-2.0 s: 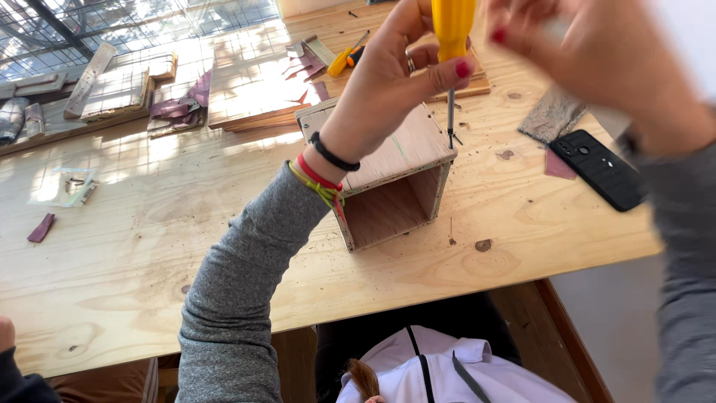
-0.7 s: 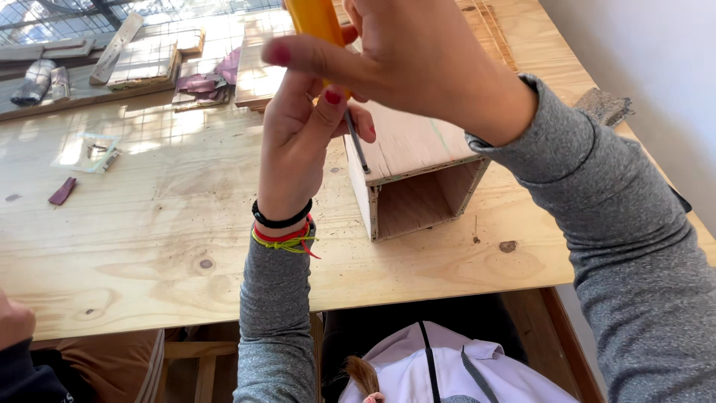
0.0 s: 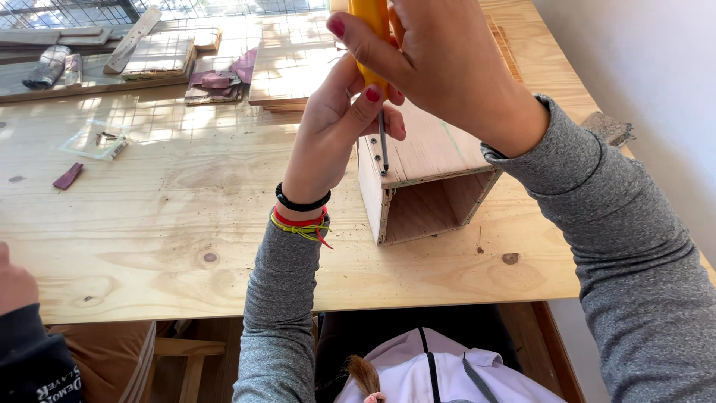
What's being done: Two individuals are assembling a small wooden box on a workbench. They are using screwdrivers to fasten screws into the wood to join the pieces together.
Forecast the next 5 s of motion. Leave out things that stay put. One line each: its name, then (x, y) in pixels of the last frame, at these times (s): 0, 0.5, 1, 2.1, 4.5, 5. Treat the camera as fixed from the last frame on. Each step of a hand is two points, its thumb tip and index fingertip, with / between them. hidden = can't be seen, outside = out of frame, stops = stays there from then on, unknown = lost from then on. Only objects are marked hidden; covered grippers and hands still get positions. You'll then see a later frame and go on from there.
large yellow-handled screwdriver: (375, 76) (374, 77) (304, 62) (321, 61) (371, 76) (374, 72)
left hand: (377, 86)/(395, 65) (376, 90)/(392, 70) (305, 65)/(310, 20) (327, 66)/(331, 18) (354, 74)/(399, 75) (363, 82)/(392, 83)
right hand: (341, 18)/(377, 20) (340, 23)/(379, 22) (386, 172)/(389, 168) (388, 161)/(389, 150) outside/(370, 20) outside/(360, 28)

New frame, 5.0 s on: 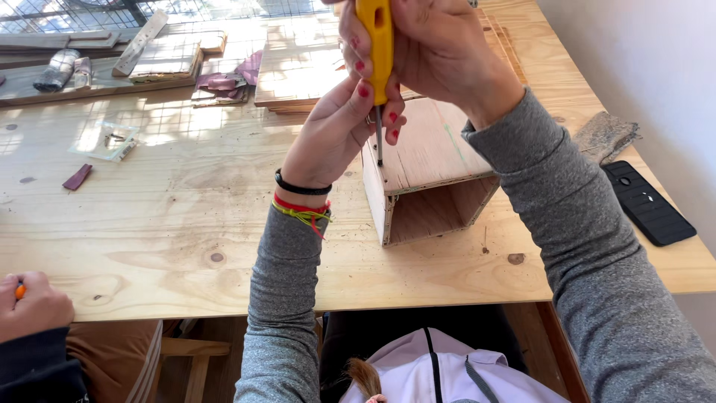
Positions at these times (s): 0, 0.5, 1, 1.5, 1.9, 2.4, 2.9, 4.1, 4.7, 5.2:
large yellow-handled screwdriver: (378, 76) (396, 75) (399, 84) (383, 71) (380, 69) (379, 74) (381, 66) (385, 69) (406, 64) (396, 65)
left hand: (368, 86)/(396, 86) (385, 77)/(406, 95) (377, 88)/(400, 104) (381, 82)/(391, 80) (398, 83)/(377, 76) (378, 93)/(386, 62) (373, 74)/(389, 66) (399, 86)/(366, 81) (399, 85)/(402, 67) (377, 70)/(402, 78)
right hand: outside/(365, 34) outside/(399, 35) (386, 28)/(410, 44) (366, 9)/outside (356, 10)/(372, 8) (409, 25)/(355, 28) (390, 26)/(365, 29) (383, 37)/(374, 6) (419, 12)/(401, 34) (415, 11)/(369, 60)

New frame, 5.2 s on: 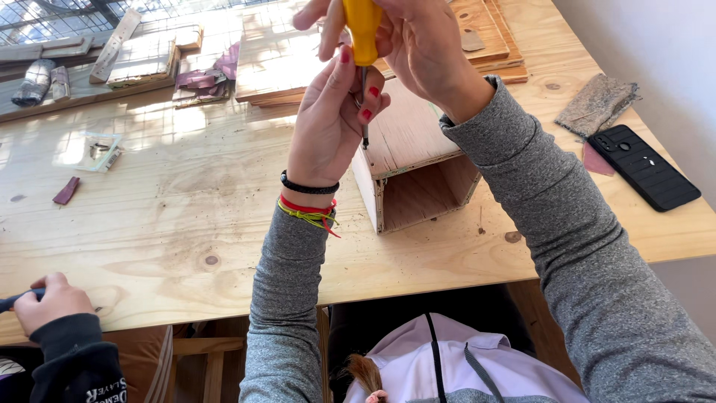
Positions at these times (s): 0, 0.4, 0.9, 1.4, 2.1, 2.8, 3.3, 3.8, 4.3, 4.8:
large yellow-handled screwdriver: (364, 47) (363, 51) (344, 55) (368, 48) (368, 38) stops
left hand: (345, 54)/(373, 61) (339, 55)/(375, 41) (369, 68)/(340, 18) (326, 59)/(371, 24) (361, 59)/(394, 48) (361, 73)/(373, 68) (366, 77)/(389, 85) (375, 90)/(383, 93) (370, 86)/(392, 91) (381, 92)/(380, 91)
right hand: outside/(333, 44) (348, 9)/(323, 41) (338, 30)/(315, 13) (376, 3)/(351, 40) outside outside/(342, 12) (353, 1)/(333, 29) (346, 15)/(336, 17) outside/(341, 2) (346, 7)/(342, 1)

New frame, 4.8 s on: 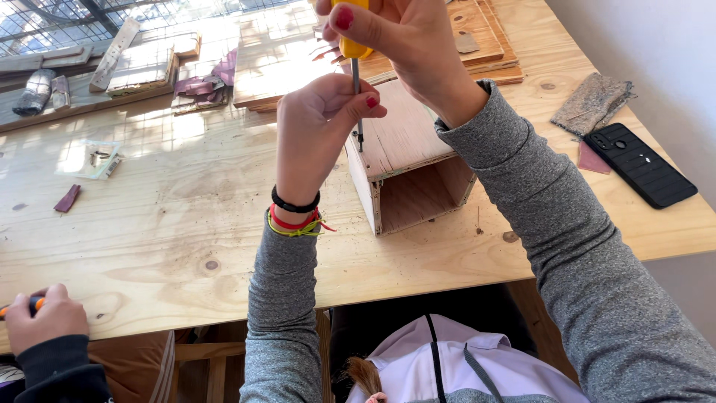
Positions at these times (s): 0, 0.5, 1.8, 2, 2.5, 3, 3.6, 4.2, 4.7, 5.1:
large yellow-handled screwdriver: (355, 45) (357, 45) (353, 36) (350, 37) (340, 26) (232, 1) (266, 17) (320, 37) stops
small dark screw: (360, 143) (360, 144) (359, 142) (358, 141) (357, 141) (354, 136) hidden hidden (495, 91) hidden
left hand: (374, 95)/(372, 94) (371, 101)/(381, 105) (363, 91)/(377, 94) (369, 91)/(372, 92) (357, 80)/(369, 88) (283, 46)/(295, 48) (311, 61)/(316, 64) (341, 85)/(340, 84) stops
right hand: (335, 13)/(332, 7) (343, 15)/(327, 17) outside/(329, 19) (334, 7)/(325, 3) outside/(324, 7) (349, 149)/(366, 141) (395, 52)/(382, 52) (477, 91)/(472, 94) (515, 102)/(497, 86) (489, 94)/(483, 86)

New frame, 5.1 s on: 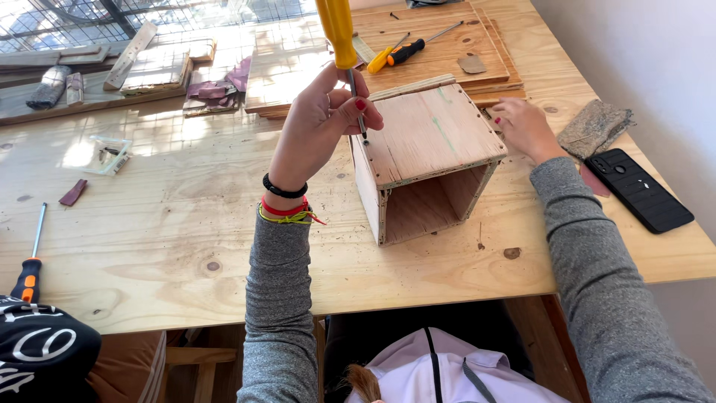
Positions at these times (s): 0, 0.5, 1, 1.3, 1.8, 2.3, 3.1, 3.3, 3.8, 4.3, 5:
large yellow-handled screwdriver: (346, 54) (360, 60) (359, 68) (358, 64) (370, 72) (280, 61) (286, 59) (285, 58) (282, 59) (321, 60) (336, 63)
left hand: (361, 98)/(361, 100) (363, 108)/(369, 106) (362, 92)/(380, 65) (365, 89)/(358, 72) (365, 92)/(382, 77) (302, 71)/(282, 62) (304, 67)/(286, 60) (306, 68)/(287, 58) (297, 65)/(282, 55) (326, 70)/(330, 50) (340, 72)/(344, 51)
right hand: (497, 116)/(491, 108) (410, 18)/(421, 2) (325, 4)/(355, 8) (351, 27)/(335, 32) (326, 10)/(316, 29) (367, 135)/(374, 133) (387, 145)/(379, 141) (383, 143)/(378, 141) (387, 106)/(378, 107) (489, 110)/(478, 117) (477, 121)/(484, 121)

